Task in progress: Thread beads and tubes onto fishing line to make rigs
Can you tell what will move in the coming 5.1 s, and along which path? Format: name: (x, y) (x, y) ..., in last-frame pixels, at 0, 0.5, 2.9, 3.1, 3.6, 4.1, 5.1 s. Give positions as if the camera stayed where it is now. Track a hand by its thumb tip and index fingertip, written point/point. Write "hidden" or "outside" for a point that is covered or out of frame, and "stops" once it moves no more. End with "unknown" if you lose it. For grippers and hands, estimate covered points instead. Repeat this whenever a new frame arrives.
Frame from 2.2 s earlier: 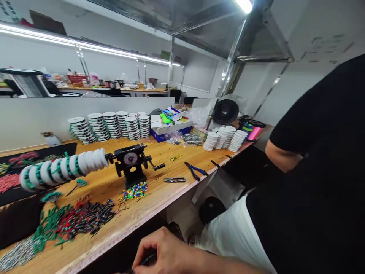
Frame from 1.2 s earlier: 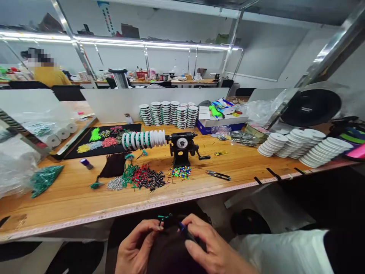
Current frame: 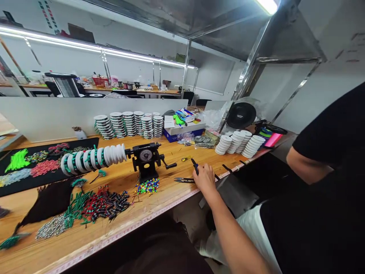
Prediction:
yellow lighter: (186, 159) (186, 159) (186, 159) (186, 159) (186, 154) (148, 260) (145, 262)
black thread snips: (184, 180) (181, 183) (174, 187) stops
black rig with green beads: (131, 262) (130, 263) hidden hidden outside outside outside
right hand: (195, 171)/(195, 173) (188, 185)/(182, 183) (196, 172)/(194, 170) (184, 175)/(182, 177) (187, 157)/(184, 155) (144, 241)/outside (142, 247)/outside

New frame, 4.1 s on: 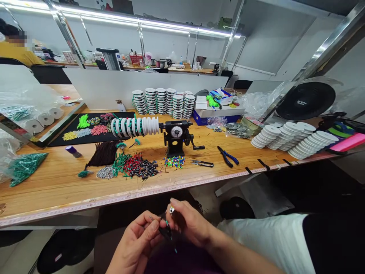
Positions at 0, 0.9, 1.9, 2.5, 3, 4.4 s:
yellow lighter: (172, 212) (169, 213) (171, 211) (208, 158) (212, 163) (212, 163)
black rig with green beads: (168, 228) (169, 227) (170, 224) (166, 215) (161, 208) (154, 216)
left hand: (160, 221)/(162, 230) (161, 218)/(161, 226) (166, 216)/(165, 222) unknown
right hand: (171, 198)/(170, 228) (168, 202)/(169, 222) (169, 201)/(170, 219) (209, 151)/(208, 156) (158, 214)/(159, 214) (158, 217)/(159, 230)

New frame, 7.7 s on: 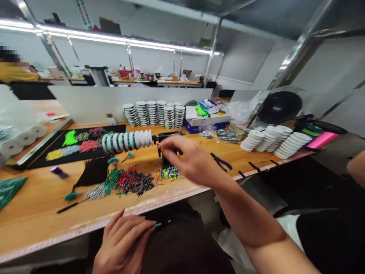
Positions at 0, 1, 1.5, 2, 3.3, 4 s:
black rig with green beads: (159, 225) (165, 236) (169, 234) (168, 233) (170, 224) (151, 227)
left hand: (146, 235)/(153, 229) (154, 238)/(159, 241) (157, 239)/(163, 238) (157, 238)/(160, 241) (162, 223)/(166, 229) (148, 230)/(148, 229)
right hand: (163, 152)/(157, 149) (167, 240)/(161, 236) (170, 238)/(166, 237) (169, 236)/(169, 237) (170, 224)/(170, 233) (161, 238)/(154, 228)

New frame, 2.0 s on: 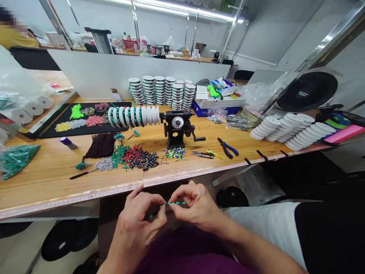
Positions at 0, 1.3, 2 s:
black rig with green beads: (170, 203) (173, 195) (154, 196)
left hand: (160, 206)/(162, 209) (165, 194)/(168, 199) (152, 199)/(152, 197)
right hand: (171, 206)/(170, 206) (172, 196)/(172, 203) (164, 206)/(157, 198)

